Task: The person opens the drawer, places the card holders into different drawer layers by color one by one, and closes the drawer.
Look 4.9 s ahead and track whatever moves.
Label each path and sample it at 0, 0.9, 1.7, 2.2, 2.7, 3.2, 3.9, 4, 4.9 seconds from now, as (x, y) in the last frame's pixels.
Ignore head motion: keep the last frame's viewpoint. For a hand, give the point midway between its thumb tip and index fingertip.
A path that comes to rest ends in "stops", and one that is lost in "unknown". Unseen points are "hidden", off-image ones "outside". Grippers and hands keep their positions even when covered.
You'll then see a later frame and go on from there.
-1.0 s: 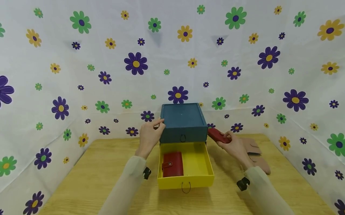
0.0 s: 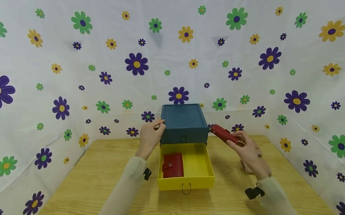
red card holder: (224, 134) (226, 142) (212, 151) (199, 156) (197, 161) (193, 157) (192, 156) (192, 159) (191, 162)
right hand: (221, 136) (223, 141) (210, 148) (199, 152) (192, 155) (187, 153) (183, 152) (184, 151) (183, 160)

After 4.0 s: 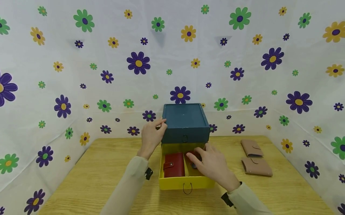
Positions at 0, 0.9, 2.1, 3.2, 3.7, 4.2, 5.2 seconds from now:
yellow drawer with loop handle: (187, 169) (187, 169) (187, 169) (185, 158) (185, 154) (185, 150) (185, 149)
right hand: (185, 151) (184, 160) (179, 188) (178, 167) (176, 156) (176, 153) (183, 158)

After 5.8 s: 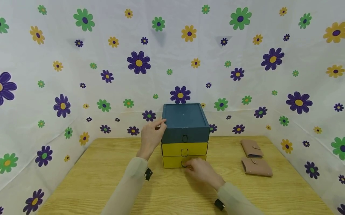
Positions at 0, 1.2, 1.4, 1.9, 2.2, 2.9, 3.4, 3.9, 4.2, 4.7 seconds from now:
yellow drawer with loop handle: (184, 162) (185, 169) (185, 171) (185, 174) (185, 177) stops
right hand: (178, 164) (180, 177) (180, 179) (179, 190) (181, 196) (180, 203) (181, 201) (185, 175) (197, 165) (217, 160)

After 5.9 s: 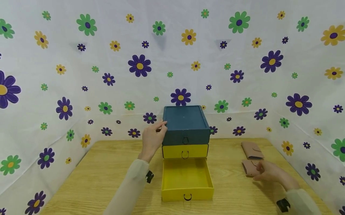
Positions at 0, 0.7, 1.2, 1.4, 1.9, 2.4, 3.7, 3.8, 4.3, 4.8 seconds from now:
pink card holder: (252, 168) (251, 170) (250, 173) (249, 173) (248, 173) (247, 173) (233, 168) (232, 167) (219, 166) (195, 175)
right hand: (244, 170) (245, 172) (245, 175) (245, 176) (243, 176) (241, 173) (225, 166) (224, 165) (213, 167) (192, 175)

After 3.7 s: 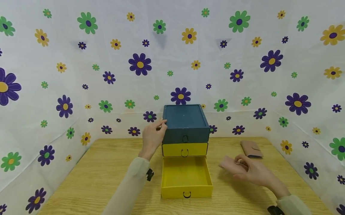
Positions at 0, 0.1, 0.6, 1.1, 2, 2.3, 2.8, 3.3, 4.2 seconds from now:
pink card holder: (232, 166) (231, 165) (218, 165) (194, 173) (180, 180) (178, 180) (178, 179) (174, 172) (176, 176)
right hand: (224, 165) (223, 164) (212, 166) (191, 172) (177, 172) (174, 171) (177, 171) (173, 166) (176, 166)

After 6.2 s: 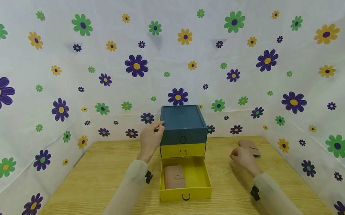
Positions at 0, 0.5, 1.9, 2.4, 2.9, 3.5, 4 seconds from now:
pink card holder: (250, 148) (245, 144) (242, 149) (237, 156) (237, 158) (235, 160) (229, 158)
right hand: (222, 153) (234, 146) (236, 150) (231, 153) (230, 153) (228, 151) (225, 151)

